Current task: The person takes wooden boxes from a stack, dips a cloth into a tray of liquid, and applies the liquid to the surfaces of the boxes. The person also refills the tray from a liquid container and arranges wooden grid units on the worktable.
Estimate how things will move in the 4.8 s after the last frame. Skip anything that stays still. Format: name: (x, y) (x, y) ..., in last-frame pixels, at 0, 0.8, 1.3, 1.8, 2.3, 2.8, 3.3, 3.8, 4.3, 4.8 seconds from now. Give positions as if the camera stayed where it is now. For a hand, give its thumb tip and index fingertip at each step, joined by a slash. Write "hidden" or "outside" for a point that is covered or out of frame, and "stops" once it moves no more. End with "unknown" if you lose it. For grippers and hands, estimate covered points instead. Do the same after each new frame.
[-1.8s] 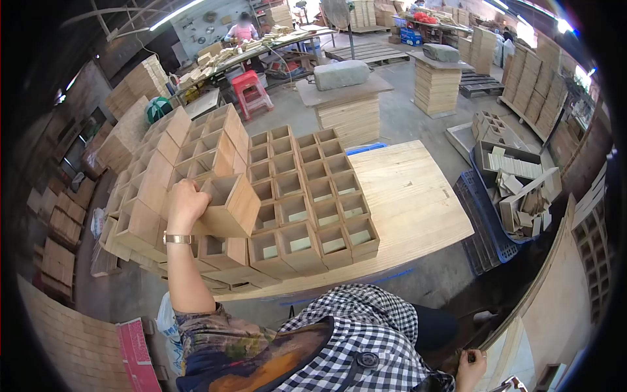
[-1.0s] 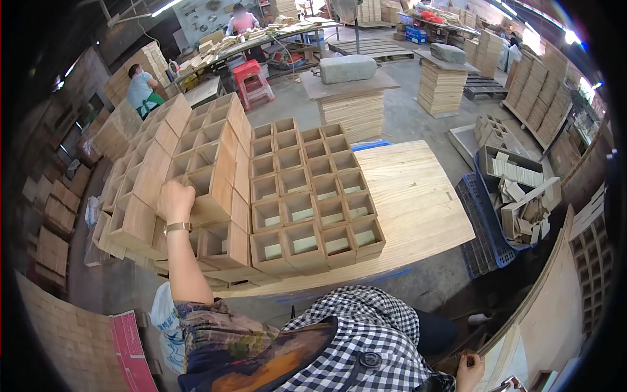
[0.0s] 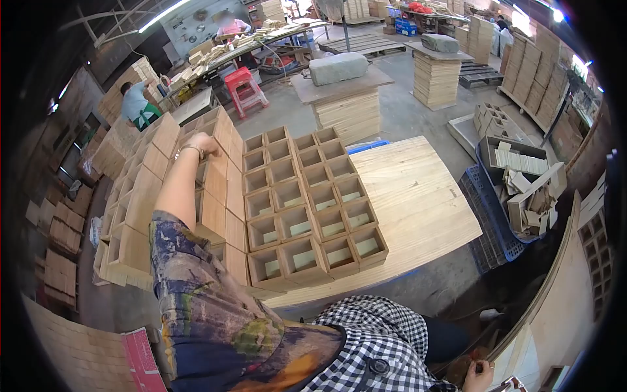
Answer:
single stained wooden box: (216, 153) (416, 183) (487, 321) (490, 368) outside outside outside outside outside outside
dark staining cloth: (474, 367) (479, 371) (487, 375) (496, 379) outside outside outside outside outside outside
left hand: (215, 154)/(206, 151) (414, 136)/(414, 159) (505, 295)/(489, 316) (518, 339)/(499, 358) outside outside stops
right hand: (471, 363)/(476, 363) (480, 365)/(484, 364) (476, 338)/(483, 341) (494, 379)/(498, 382) outside outside outside outside outside outside

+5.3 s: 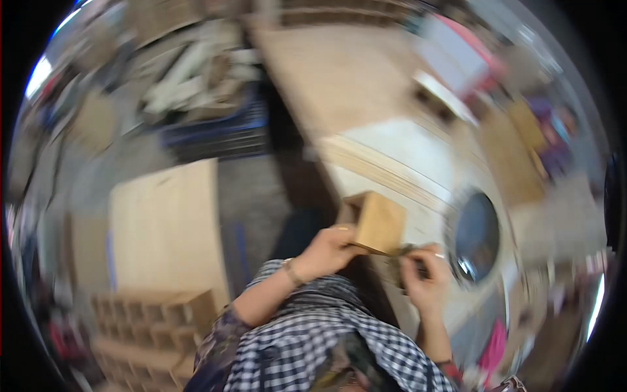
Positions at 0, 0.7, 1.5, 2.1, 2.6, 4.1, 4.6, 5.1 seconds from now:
single stained wooden box: (375, 222) (132, 346) hidden hidden hidden outside outside outside
dark staining cloth: (411, 265) (322, 221) (322, 225) (328, 219) (328, 217) (321, 227) stops
left hand: (365, 251)/(371, 241) (123, 345)/(122, 339) unknown
right hand: (404, 260)/(410, 260) (312, 225)/(311, 216) (316, 225)/(317, 221) (321, 223)/(319, 205) (323, 221)/(319, 209) (314, 225)/(315, 221) (316, 225)/(318, 219) (312, 228)/(314, 225)

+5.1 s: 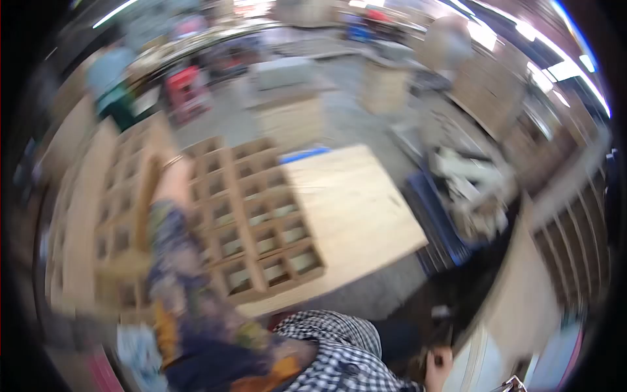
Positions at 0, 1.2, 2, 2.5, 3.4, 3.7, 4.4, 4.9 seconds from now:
pair of pale wooden boxes: hidden (522, 382) outside outside outside outside outside outside
dark staining cloth: (431, 362) outside outside outside outside outside outside outside
left hand: (193, 170)/(186, 160) (508, 388)/(519, 369) outside outside outside outside outside outside
right hand: (430, 353)/(434, 354) outside outside outside outside outside outside outside

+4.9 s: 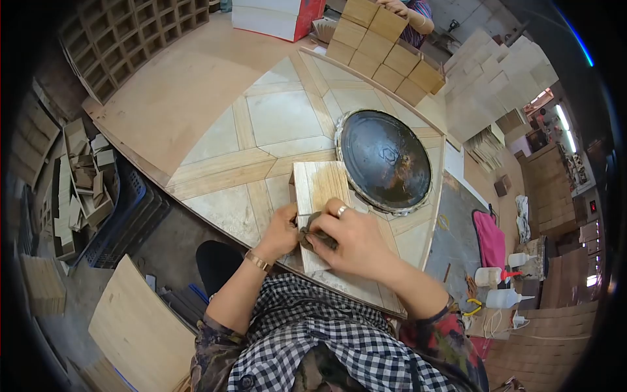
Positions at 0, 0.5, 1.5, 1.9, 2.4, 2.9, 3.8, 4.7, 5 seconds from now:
pair of pale wooden boxes: (322, 211) (325, 213) (322, 211) (322, 211) (322, 211) (325, 211) (324, 211) (331, 196) (324, 205)
dark staining cloth: (315, 234) (310, 264) (314, 216) (292, 227) (333, 235) (328, 161) (307, 250) (404, 215) (315, 177)
left hand: (315, 220)/(316, 211) (318, 225)/(317, 213) (314, 221)/(315, 212) (313, 226)/(315, 212) (312, 221)/(315, 207) (315, 221)/(317, 207) (315, 230)/(315, 215) (308, 182)/(321, 185) (306, 177)/(319, 183)
right hand: (313, 241)/(320, 233) (308, 271)/(315, 262) (310, 214)/(319, 208) (288, 228)/(293, 222) (324, 235)/(331, 232) (324, 152)/(331, 152) (302, 248)/(307, 240) (405, 201)/(411, 196) (325, 158)/(333, 154)

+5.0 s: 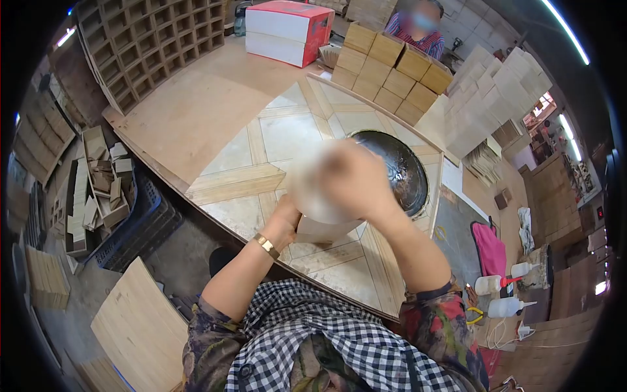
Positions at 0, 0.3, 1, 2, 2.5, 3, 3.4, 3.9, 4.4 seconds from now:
pair of pale wooden boxes: (325, 211) (329, 203) (331, 203) (327, 225) (324, 226) (326, 223) (327, 224) (330, 231) (320, 219)
dark staining cloth: (315, 182) (357, 197) (402, 251) (333, 210) (337, 241) (323, 251) (300, 265) (307, 196) (325, 214)
left hand: (310, 188)/(322, 193) (314, 194)/(321, 198) (294, 202)/(291, 195) (313, 232)/(315, 218) (312, 238)/(316, 226) (312, 236)/(316, 225) (312, 238)/(317, 225) (309, 236)/(314, 225) (306, 229)/(310, 216)
right hand: (322, 166)/(330, 165) (350, 188)/(357, 187) (396, 244)/(402, 240) (331, 206)/(337, 204) (334, 237)/(338, 234) (320, 246)/(328, 241) (297, 272)/(303, 262) (301, 197)/(309, 193) (322, 210)/(328, 208)

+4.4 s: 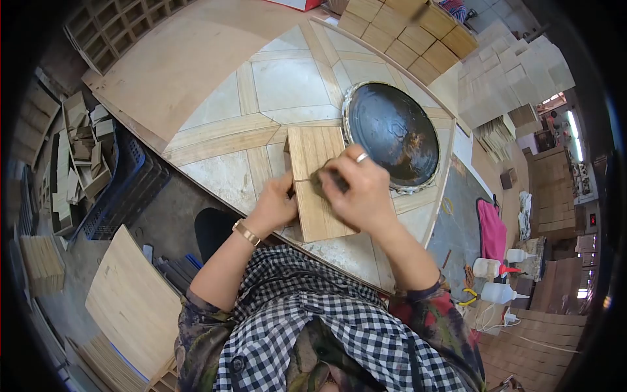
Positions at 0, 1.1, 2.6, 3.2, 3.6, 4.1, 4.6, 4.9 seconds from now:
pair of pale wooden boxes: (320, 182) (322, 183) (348, 151) (337, 161) (335, 160) (318, 188) (313, 186) (318, 179)
dark staining cloth: (328, 181) (377, 205) (287, 182) (329, 222) (419, 244) (396, 212) (346, 181) (358, 261)
left hand: (303, 194)/(308, 178) (305, 190)/(310, 178) (310, 158)/(314, 155) (310, 167)/(314, 163) (307, 148)/(304, 142) (325, 192)/(327, 167) (307, 190)/(308, 176) (312, 184)/(315, 168)
right hand: (325, 176)/(333, 174) (374, 199)/(380, 195) (287, 174)/(299, 167) (320, 231)/(334, 223) (415, 239)/(422, 235) (391, 205)/(397, 199) (336, 181)/(342, 179) (355, 266)/(357, 258)

